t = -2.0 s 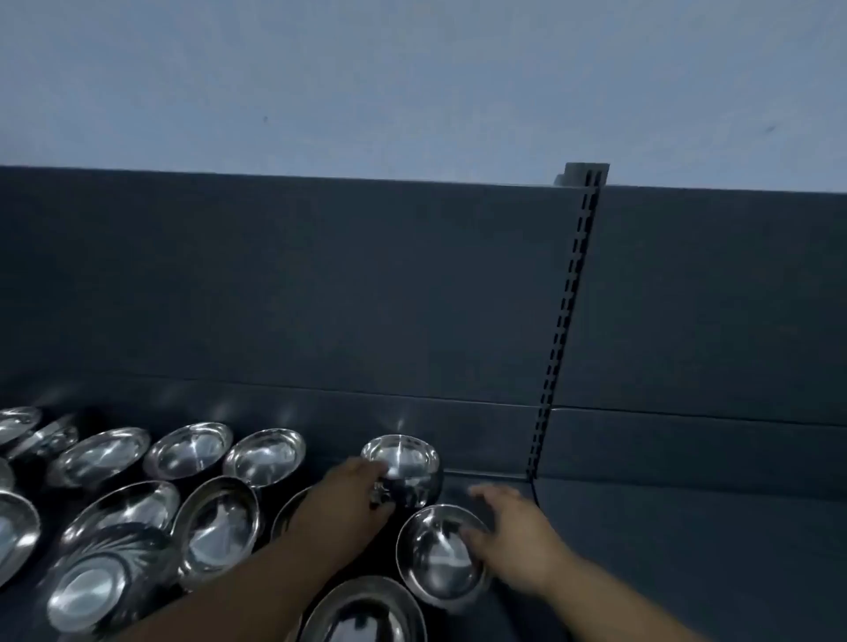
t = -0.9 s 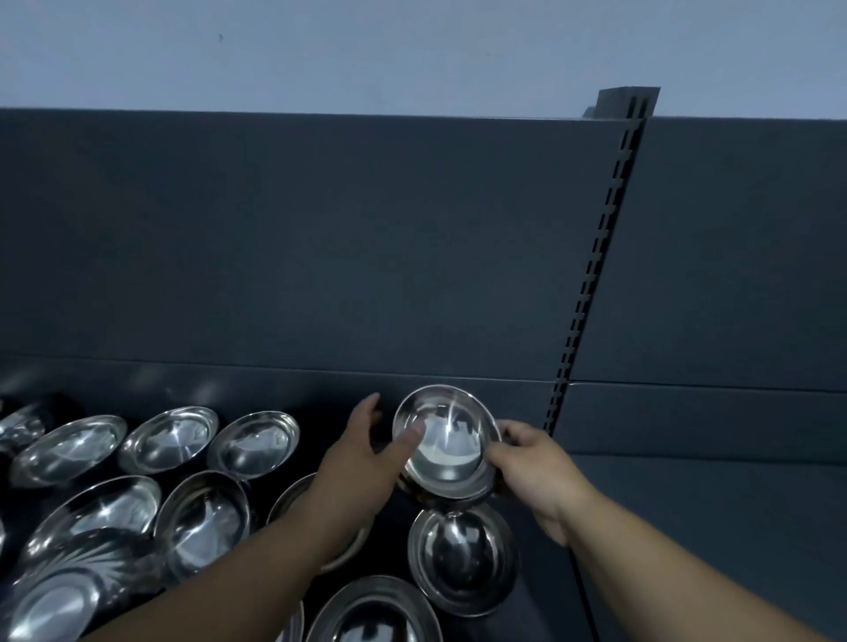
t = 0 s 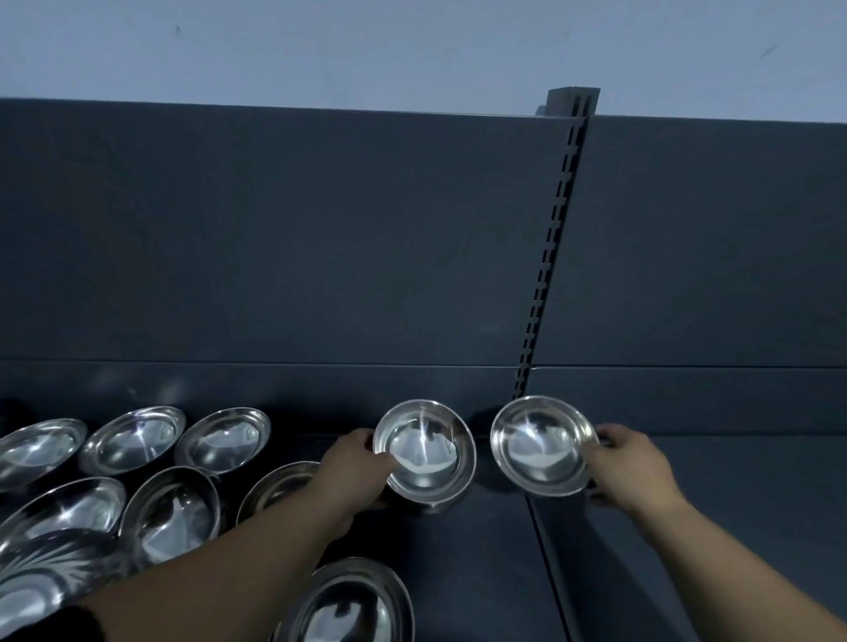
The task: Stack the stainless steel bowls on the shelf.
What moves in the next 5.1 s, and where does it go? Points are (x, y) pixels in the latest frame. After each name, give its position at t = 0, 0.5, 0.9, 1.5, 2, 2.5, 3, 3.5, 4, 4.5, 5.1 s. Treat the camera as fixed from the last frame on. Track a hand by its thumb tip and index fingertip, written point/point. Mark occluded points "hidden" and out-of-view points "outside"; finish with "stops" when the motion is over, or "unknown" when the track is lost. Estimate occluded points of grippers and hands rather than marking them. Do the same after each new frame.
stainless steel bowl: (425, 453) (426, 475) (434, 512) hidden hidden hidden hidden hidden hidden hidden hidden
stainless steel bowl: (543, 446) (478, 441) (437, 460) (418, 477) (418, 477) (418, 477) (418, 477) (418, 477) (418, 477) hidden hidden
stainless steel bowl: (279, 492) (279, 492) (279, 492) (279, 492) (283, 513) (297, 468) (425, 406) (435, 449) (436, 449) (440, 448) (471, 418)
stainless steel bowl: (171, 518) (171, 518) (171, 518) (171, 518) (195, 524) (199, 506) (295, 439) (316, 488) (321, 489) (311, 487) (311, 487)
left hand: (397, 462)/(396, 444) (393, 463)/(397, 445) (351, 466)/(363, 432) (229, 497)/(231, 446) (188, 481)/(215, 447) (189, 441)/(213, 434) (253, 421)/(258, 423) (273, 472)/(267, 501) (290, 478)/(269, 473) (418, 512)/(420, 423) (450, 479)/(438, 407)
right hand: (583, 443)/(573, 441) (511, 436)/(505, 444) (467, 445)/(473, 451) (316, 511)/(328, 447) (334, 500)/(341, 474) (350, 440)/(353, 419) (468, 387)/(468, 387) (481, 420)/(477, 423) (476, 422)/(491, 429) (465, 446)/(466, 456) (482, 472)/(502, 432)

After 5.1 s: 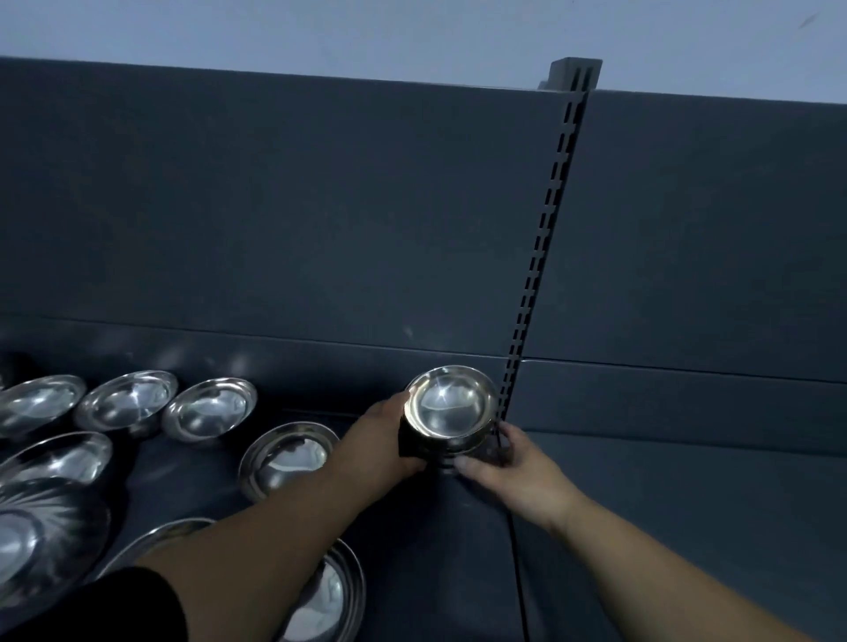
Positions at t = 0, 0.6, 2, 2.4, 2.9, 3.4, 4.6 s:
stainless steel bowl: (288, 462) (288, 462) (288, 462) (292, 457) (287, 392) (259, 463) (222, 483)
stainless steel bowl: (324, 596) (324, 596) (232, 562) (248, 554) (259, 522) (251, 525) (207, 538)
stainless steel bowl: (159, 543) (159, 543) (231, 622) (246, 622) (265, 581) (259, 542) hidden
stainless steel bowl: (33, 543) (33, 543) (33, 543) (33, 543) (33, 543) (33, 543) (7, 543)
left hand: (425, 464)/(421, 391) (230, 519)/(228, 468) (181, 560)/(197, 531) (189, 551)/(198, 530) (206, 529)/(216, 512) (192, 479)/(210, 464) outside
right hand: (454, 460)/(484, 423) (353, 557)/(380, 521) (287, 518)/(286, 524) (318, 471)/(329, 477) (322, 402)/(321, 394) (301, 442)/(307, 449) outside/(114, 489)

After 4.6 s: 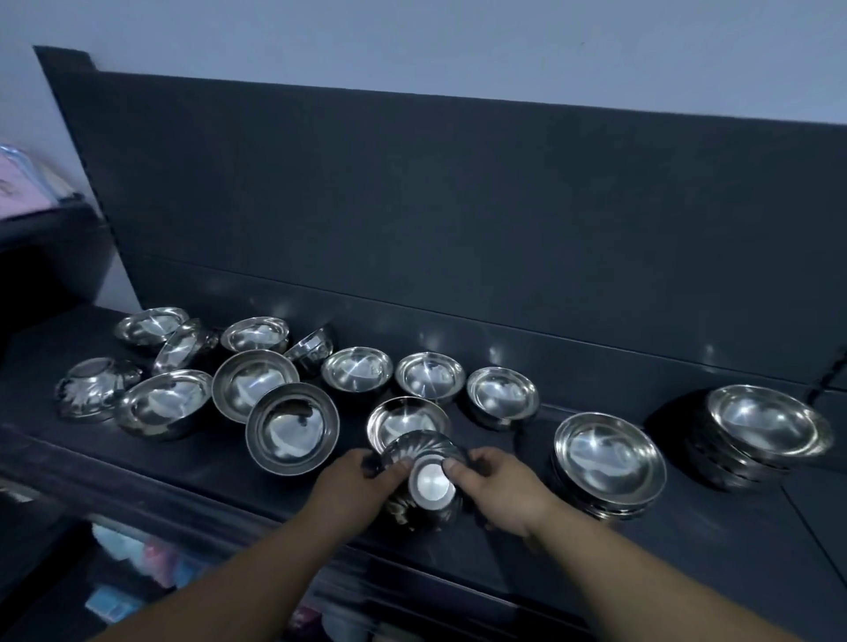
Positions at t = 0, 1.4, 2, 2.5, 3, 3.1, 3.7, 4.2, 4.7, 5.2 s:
stainless steel bowl: (426, 478) (603, 442) (642, 431) (645, 406) stops
stainless steel bowl: (408, 420) (408, 420) (408, 420) (408, 420) (408, 420) (408, 420) (406, 432) (426, 411) (444, 411) (434, 420)
stainless steel bowl: (292, 428) (292, 428) (292, 428) (292, 428) (292, 428) (292, 428) (293, 429) (319, 423) (408, 447) (429, 464)
left hand: (415, 459)/(391, 468) (602, 489)/(579, 424) (646, 471)/(595, 408) (651, 438)/(610, 395) (586, 474)/(547, 411) (544, 464)/(513, 400) (283, 393)/(274, 364) (293, 386)/(304, 386) (384, 427)/(385, 419) (402, 412)/(407, 408)
right hand: (438, 457)/(464, 449) (646, 502)/(651, 467) (677, 513)/(684, 457) (677, 488)/(685, 430) (615, 515)/(616, 483) (577, 506)/(578, 472) (424, 432)/(457, 415) (457, 413)/(457, 416) (482, 406)/(476, 395) (464, 413)/(468, 410)

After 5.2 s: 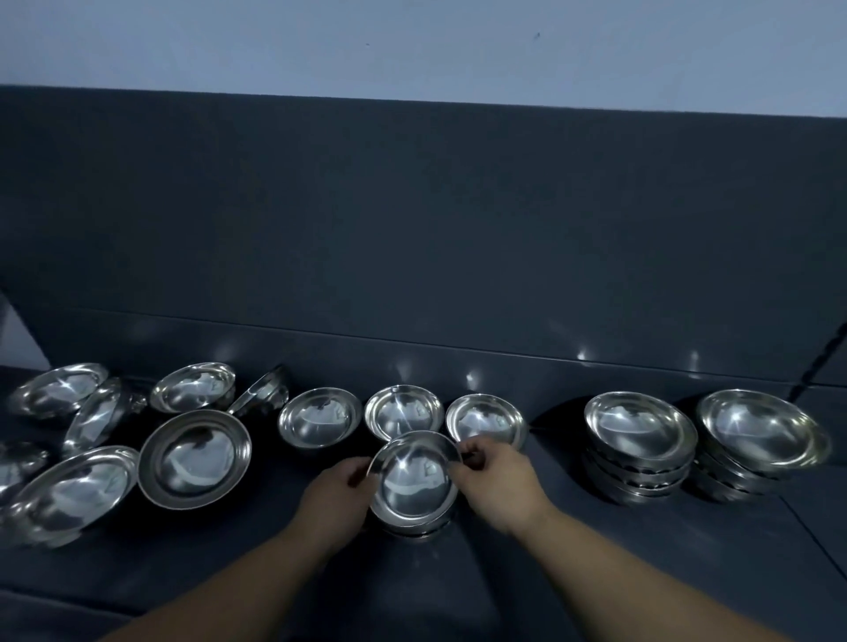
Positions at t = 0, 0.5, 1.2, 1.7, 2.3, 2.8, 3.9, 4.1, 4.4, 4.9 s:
stainless steel bowl: (416, 478) (418, 478) (423, 512) (423, 512) hidden hidden hidden hidden hidden hidden
stainless steel bowl: (486, 421) (486, 425) (421, 448) (428, 465) (431, 464) hidden hidden hidden hidden hidden
stainless steel bowl: (320, 418) (320, 418) (320, 418) (321, 417) (372, 404) (421, 457) (708, 534) (797, 550) (814, 528) (799, 535)
left hand: (377, 469)/(382, 461) (378, 475)/(382, 466) (337, 446)/(341, 472) (320, 436)/(325, 440) (337, 418)/(352, 423) (380, 435)/(388, 451) (679, 543)/(655, 513) (765, 558)/(731, 526) (782, 541)/(740, 516) (566, 605)/(525, 532)
right hand: (449, 462)/(452, 456) (501, 438)/(498, 459) (460, 425)/(462, 442) (461, 437)/(473, 452) (474, 421)/(474, 458) (486, 437)/(480, 462) (747, 542)/(728, 538) outside/(805, 542) outside/(842, 535) outside/(663, 614)

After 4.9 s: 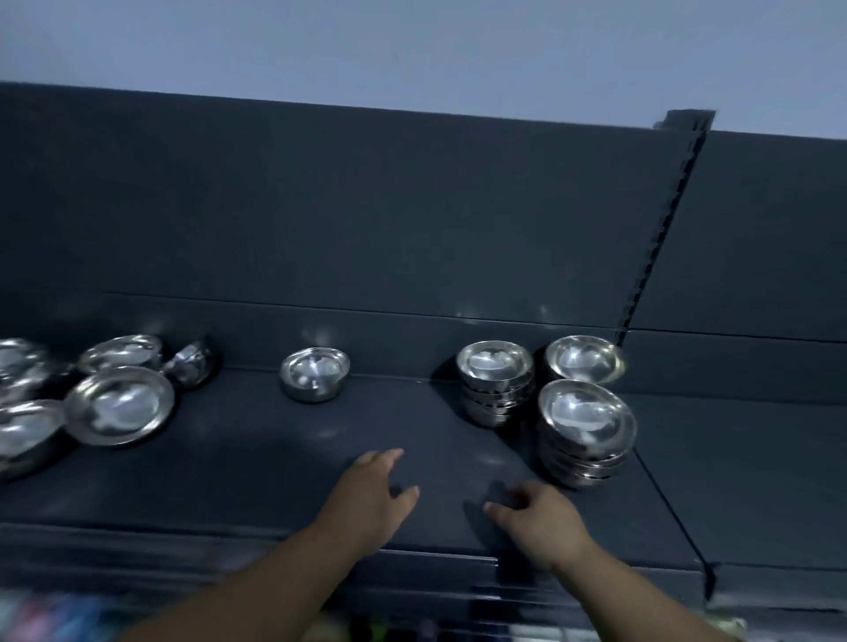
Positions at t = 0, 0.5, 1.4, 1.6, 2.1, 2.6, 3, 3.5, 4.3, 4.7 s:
stainless steel bowl: (315, 372) (315, 372) (315, 372) (315, 372) (315, 372) (315, 372) (318, 370) (304, 360) (183, 403) (144, 398)
stainless steel bowl: (191, 364) (191, 364) (191, 364) (191, 364) (191, 364) (191, 364) (191, 364) (191, 364) (191, 364) (211, 362)
stainless steel bowl: (119, 404) (119, 404) (125, 404) (128, 404) (139, 373) (135, 400) (162, 408) (172, 403) (157, 429) hidden
stainless steel bowl: (24, 436) (24, 436) (19, 438) (26, 437) (108, 435) (159, 453) (184, 459) (191, 454) (182, 451) hidden
left hand: (419, 478)/(399, 437) (20, 540)/(11, 491) outside outside (57, 449)/(64, 445) (115, 394)/(129, 396) (135, 417)/(151, 408) (144, 409)/(157, 402) (127, 407)/(145, 399) (95, 401)/(106, 398)
right hand: (482, 504)/(502, 491) (138, 512)/(192, 470) (156, 418)/(171, 420) (159, 424)/(165, 425) (186, 389)/(175, 400) (196, 397)/(193, 408) (283, 380)/(277, 405) (294, 371)/(287, 384) (219, 358)/(224, 372) (223, 370)/(234, 375)

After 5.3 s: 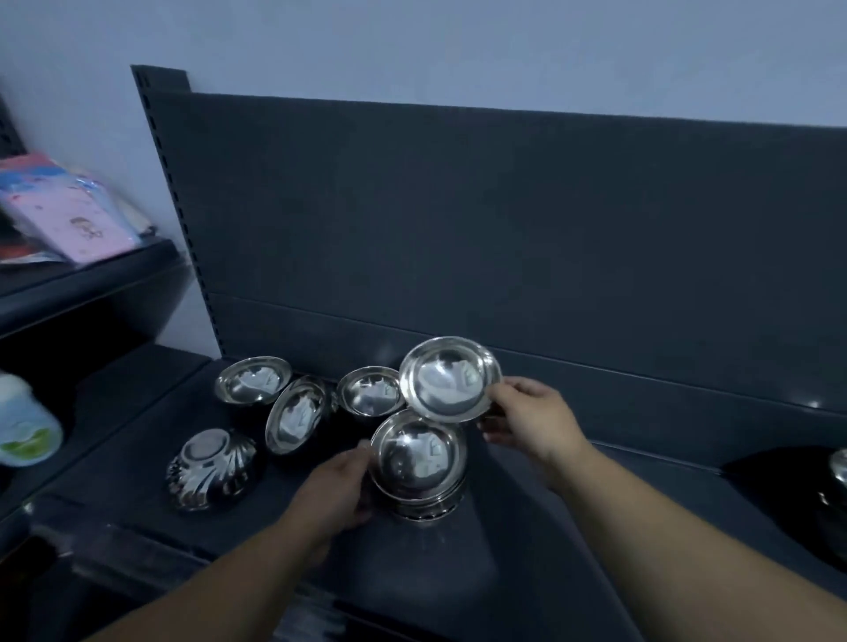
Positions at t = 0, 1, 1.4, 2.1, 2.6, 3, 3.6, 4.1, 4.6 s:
stainless steel bowl: (450, 379) (457, 454) (652, 500) (815, 518) (798, 508) (798, 508) hidden hidden hidden
stainless steel bowl: (212, 467) (212, 467) (212, 467) (212, 467) (212, 467) (212, 467) (212, 467) (227, 458) (228, 447)
left hand: (370, 439)/(386, 452) (423, 453)/(423, 438) (616, 507)/(598, 479) (810, 541)/(774, 510) (640, 591)/(596, 525) (256, 628)/(240, 554) (163, 522)/(140, 483) (245, 477)/(210, 417) (228, 486)/(214, 408)
right hand: (486, 391)/(480, 391) (510, 453)/(496, 465) (723, 508)/(677, 515) outside (719, 628)/(723, 622) (380, 603)/(414, 552) (288, 494)/(320, 475) (298, 421)/(311, 432) (318, 428)/(321, 429)

